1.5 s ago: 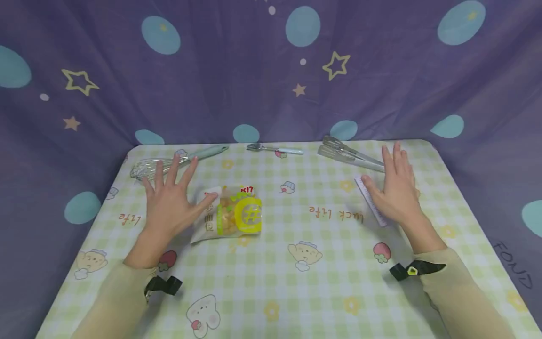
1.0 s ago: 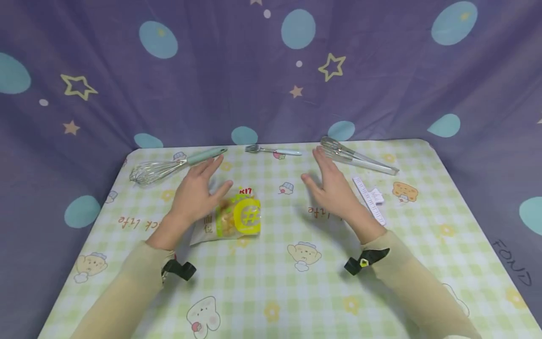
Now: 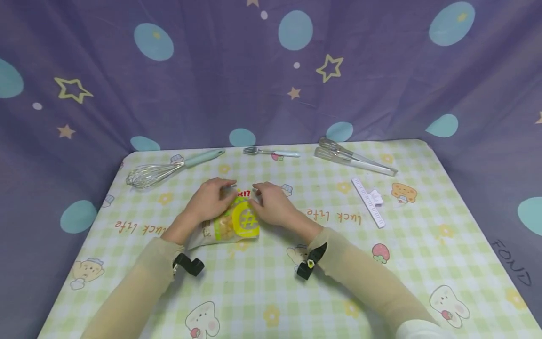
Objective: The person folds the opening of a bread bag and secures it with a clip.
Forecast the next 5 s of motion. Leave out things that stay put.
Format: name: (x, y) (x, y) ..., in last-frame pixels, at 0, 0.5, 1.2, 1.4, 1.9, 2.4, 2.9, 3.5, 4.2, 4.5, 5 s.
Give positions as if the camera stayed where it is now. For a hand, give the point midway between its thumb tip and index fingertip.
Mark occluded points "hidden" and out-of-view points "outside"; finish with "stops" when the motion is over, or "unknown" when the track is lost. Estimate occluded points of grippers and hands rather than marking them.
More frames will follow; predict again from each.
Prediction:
left hand: (230, 187) (227, 190) (220, 192) (218, 193) (221, 193) (227, 198) (236, 200) (222, 196) (216, 194) stops
right hand: (244, 193) (241, 196) (241, 202) (242, 203) (241, 204) (242, 203) (242, 204) (241, 205) (244, 204) (248, 203) (274, 185)

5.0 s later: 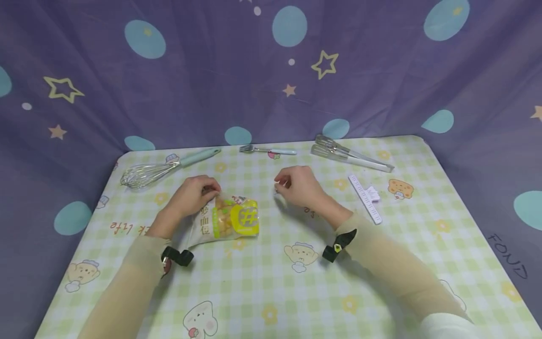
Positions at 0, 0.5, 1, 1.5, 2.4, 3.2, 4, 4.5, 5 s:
lavender plastic bag clip: (365, 198) (365, 198) (365, 198) (365, 198) (366, 199) (359, 186) (323, 173) (300, 173) (282, 182)
right hand: (270, 183) (315, 167) (353, 168) (366, 179) (366, 192) (356, 177) (317, 163) (292, 168) (275, 177)

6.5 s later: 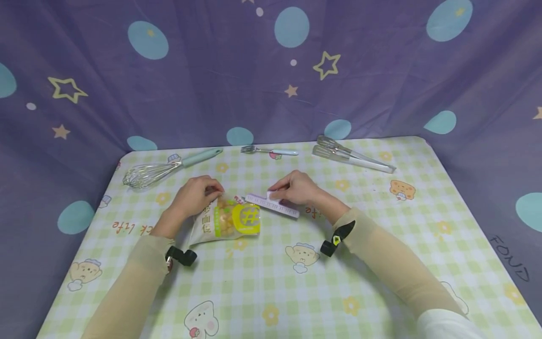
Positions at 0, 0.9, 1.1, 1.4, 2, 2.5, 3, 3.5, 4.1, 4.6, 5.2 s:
lavender plastic bag clip: (273, 205) (273, 204) (270, 205) (265, 206) (266, 206) (267, 213) (266, 219) (261, 217) (256, 213) (252, 209) (249, 206)
right hand: (263, 193) (264, 192) (261, 194) (256, 195) (258, 197) (261, 206) (260, 213) (256, 210) (251, 205) (248, 202) (244, 199)

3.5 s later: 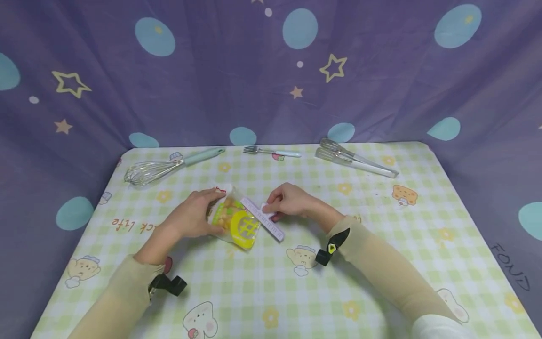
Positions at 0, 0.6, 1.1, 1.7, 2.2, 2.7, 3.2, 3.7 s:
lavender plastic bag clip: (263, 218) (258, 214) (254, 210) (251, 207) (249, 206) (246, 204) stops
right hand: (259, 211) (253, 205) (250, 203) (246, 199) (243, 197) (242, 196) stops

